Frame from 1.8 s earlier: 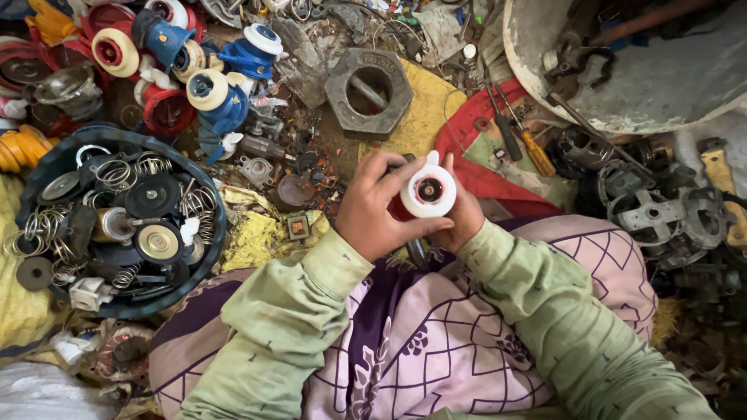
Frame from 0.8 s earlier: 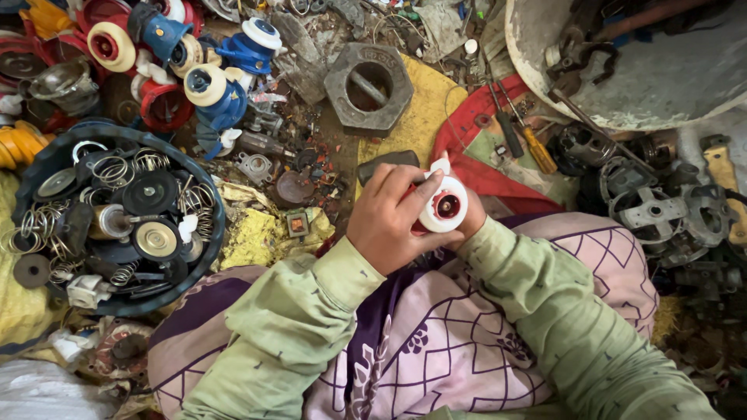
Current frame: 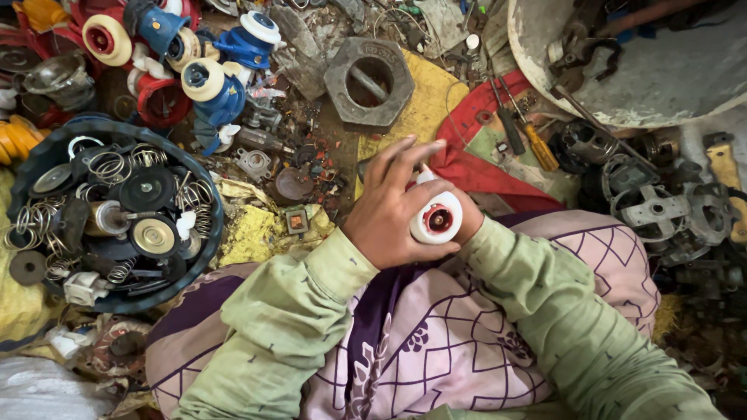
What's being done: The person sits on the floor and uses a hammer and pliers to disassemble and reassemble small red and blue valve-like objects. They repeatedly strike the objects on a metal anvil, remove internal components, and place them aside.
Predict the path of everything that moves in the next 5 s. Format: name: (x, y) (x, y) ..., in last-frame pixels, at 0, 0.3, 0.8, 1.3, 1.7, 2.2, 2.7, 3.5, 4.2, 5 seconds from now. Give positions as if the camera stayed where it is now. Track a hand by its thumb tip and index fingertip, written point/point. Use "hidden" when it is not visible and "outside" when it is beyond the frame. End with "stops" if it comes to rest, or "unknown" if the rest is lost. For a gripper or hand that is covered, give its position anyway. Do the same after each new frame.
red valve body: (438, 219) (437, 220) (426, 221) (425, 224) (429, 212) (399, 171) (357, 127) (369, 121) (358, 110) (344, 114)
white plastic ring cap: (438, 218) (438, 219) (430, 221) (429, 222) (432, 209) (406, 164) (364, 112) (374, 107) (371, 104) (361, 106)
hammer: (376, 169) (376, 169) (376, 169) (376, 169) (376, 169) (376, 169) (396, 181) (434, 114) (458, 87) (395, 123)
left hand: (451, 248)/(449, 187) (456, 242)/(442, 188) (446, 263)/(462, 187) (457, 237)/(446, 204) (459, 229)/(439, 182) (426, 185)/(388, 150) (382, 129)/(347, 89) (390, 130)/(358, 87) (381, 124)/(332, 70) (320, 106)/(318, 70)
right hand: (421, 201)/(406, 173) (422, 210)/(409, 177) (407, 225)/(405, 169) (416, 208)/(408, 166) (429, 197)/(422, 164) (448, 153)/(403, 168) (394, 198)/(386, 203) (438, 185)/(457, 140) (437, 159)/(456, 115) (394, 166)/(410, 133)

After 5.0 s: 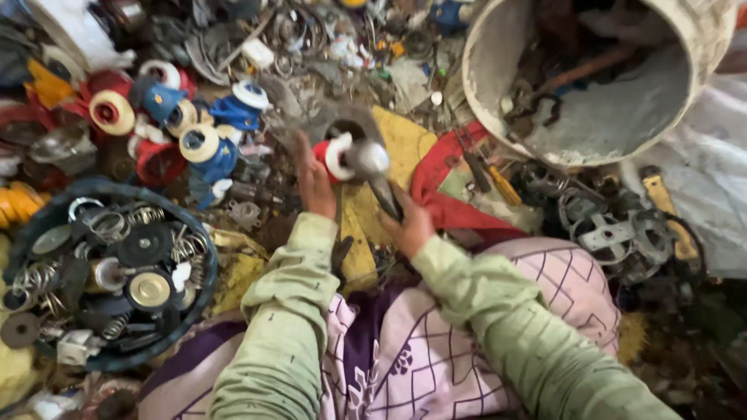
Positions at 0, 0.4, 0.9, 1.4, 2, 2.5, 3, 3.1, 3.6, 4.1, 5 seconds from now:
white plastic ring cap: (341, 157) (341, 157) (341, 157) (341, 157) (345, 159) (334, 153) (310, 134) (317, 137) (389, 173) (350, 150) (333, 232)
hammer: (373, 173) (494, 140) (389, 165) (370, 170) (412, 231) (403, 238) (398, 253) stops
left hand: (306, 159)/(302, 126) (279, 152)/(290, 135) (277, 147)/(288, 132) (279, 151)/(299, 140) (355, 183)/(332, 133) (347, 170)/(318, 139) (302, 145)/(306, 121) (304, 145)/(323, 126) (393, 199)/(391, 151) (323, 145)/(354, 136) (336, 184)/(313, 184)
right hand: (376, 208)/(388, 178) (440, 197)/(449, 187) (389, 208)/(404, 176) (374, 207)/(386, 176) (395, 244)/(403, 223) (373, 241)/(380, 224) (375, 212)/(376, 206) (378, 205)/(378, 199) (402, 188)/(396, 170) (409, 186)/(398, 163) (410, 196)/(398, 175)

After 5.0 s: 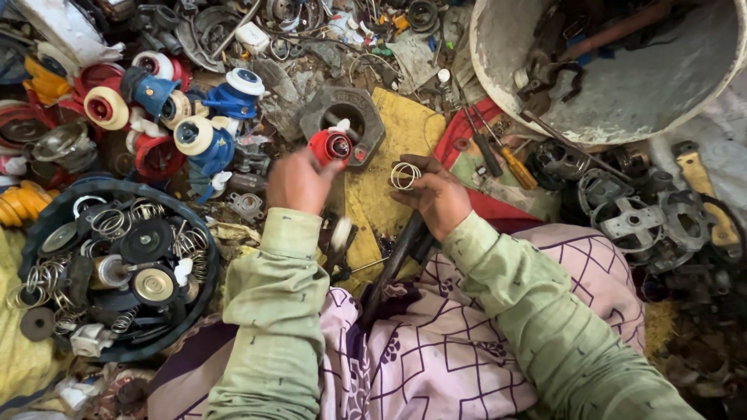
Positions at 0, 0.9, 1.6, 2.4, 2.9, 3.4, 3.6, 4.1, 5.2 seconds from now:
red valve body: (330, 147) (331, 149) (309, 137) (352, 169) (389, 163) (419, 150) (415, 152) (412, 161) (410, 162)
metal coil spring: (405, 176) (403, 180) (399, 184) (408, 207) (418, 201) (428, 190) (426, 192) (418, 197) hidden
left hand: (341, 171)/(317, 171) (323, 162)/(320, 147) (301, 164)/(303, 150) (324, 152)/(333, 144) (308, 159)/(295, 152) (296, 184)/(297, 175) (309, 192)/(304, 177) (321, 181)/(309, 172) (90, 226)/(72, 224)
right hand: (418, 182)/(405, 159) (415, 188)/(399, 164) (412, 190)/(396, 166) (413, 164)/(384, 174) (411, 167)/(407, 172) (432, 158)/(428, 166) (429, 161)/(424, 166) (427, 160)/(409, 164) (433, 152)/(414, 152)

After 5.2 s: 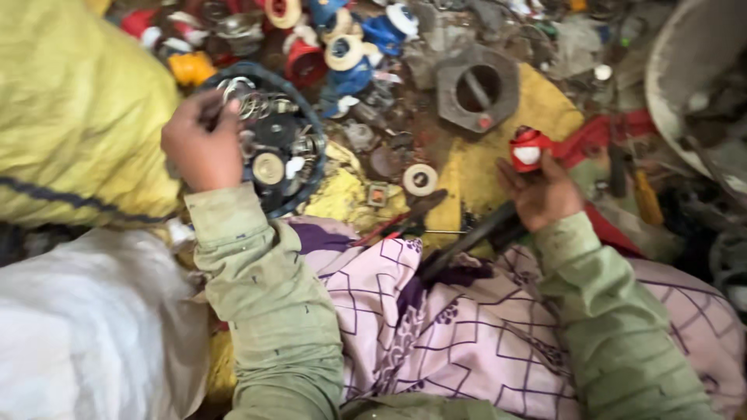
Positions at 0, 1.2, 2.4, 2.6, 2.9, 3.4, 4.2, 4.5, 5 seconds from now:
red valve body: (529, 149) (526, 154) (472, 149) (476, 148) (482, 146) (493, 142) (503, 176) (484, 188) (465, 235)
white plastic ring cap: (420, 180) (420, 180) (411, 173) (563, 212) hidden hidden hidden hidden hidden
red-handled pliers: (399, 222) (399, 222) (399, 222) hidden hidden hidden (360, 151) (374, 280) (402, 304)
left hand: (237, 103)/(226, 96) (318, 108)/(308, 107) (412, 176)/(393, 165) (544, 207)/(525, 188) unknown
right hand: (549, 153)/(527, 147) (540, 159)/(528, 152) (494, 137)/(481, 138) (479, 132)/(464, 131) (485, 127)/(466, 123) (516, 120)/(497, 107) (533, 161)/(511, 152) (519, 169)/(494, 158) (486, 179)/(458, 199)

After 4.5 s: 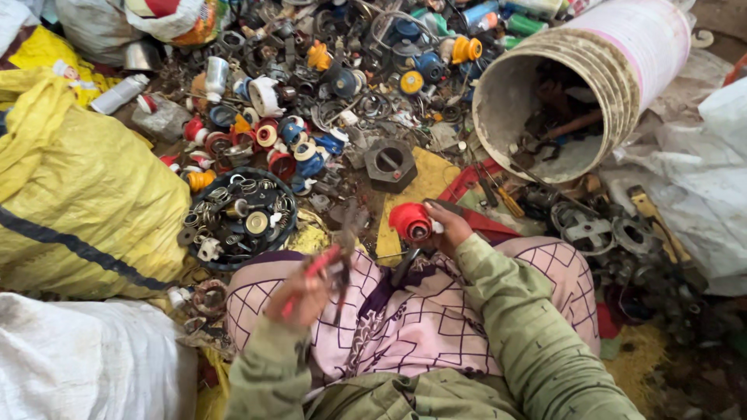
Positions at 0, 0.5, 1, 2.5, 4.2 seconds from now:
red valve body: (412, 222) (413, 268) (414, 266) (400, 229) (405, 199)
red-handled pliers: (335, 257) (358, 287) (370, 287) (354, 262) (390, 222)
left hand: (317, 282)/(324, 264) (341, 319)/(359, 290) (346, 321)/(354, 304) (341, 282)/(341, 265) (381, 237)/(376, 237)
right hand: (428, 201)/(414, 202) (414, 218)/(402, 244) (410, 222)/(405, 239) (436, 197)/(418, 213) (290, 115)/(290, 95)

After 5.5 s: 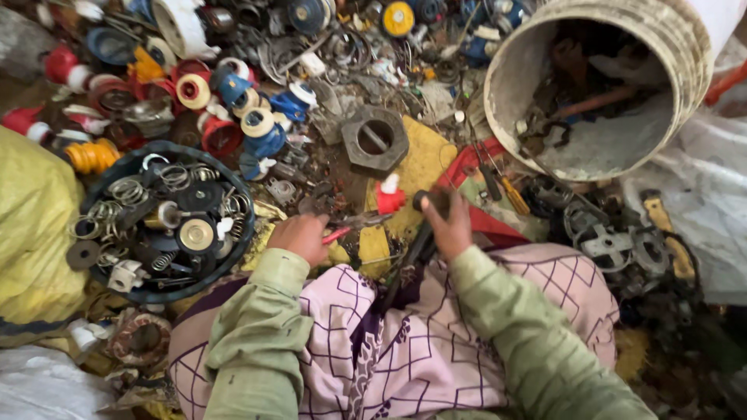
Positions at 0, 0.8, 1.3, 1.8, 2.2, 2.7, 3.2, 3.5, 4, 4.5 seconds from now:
red valve body: (390, 196) (432, 209) (428, 209) (420, 212) (420, 211) (378, 179) (383, 175) (384, 175) (375, 177) (382, 176)
hammer: (419, 237) (419, 237) (419, 237) (419, 237) (423, 232) (428, 228) (430, 224) (441, 213) (398, 187) (424, 190)
red-handled pliers: (347, 228) (350, 216) (368, 236) (373, 236) (377, 240) (348, 207) (353, 199) (358, 197) stops
left hand: (323, 242)/(323, 228) (360, 227)/(365, 221) (367, 277)/(364, 246) (368, 253)/(362, 239) (381, 270)/(355, 252) (342, 232)/(328, 218) (350, 216)/(329, 214) (354, 206)/(336, 209) (352, 207)/(339, 206) (352, 208)/(341, 207)
right hand: (420, 202)/(439, 189) (452, 193)/(436, 191) (451, 191)/(440, 185) (439, 198)/(427, 193) (437, 196)/(424, 191) (435, 217)/(432, 221) (430, 208)/(418, 215) (436, 232)/(440, 215) (414, 212)/(428, 200) (426, 209)/(437, 203)

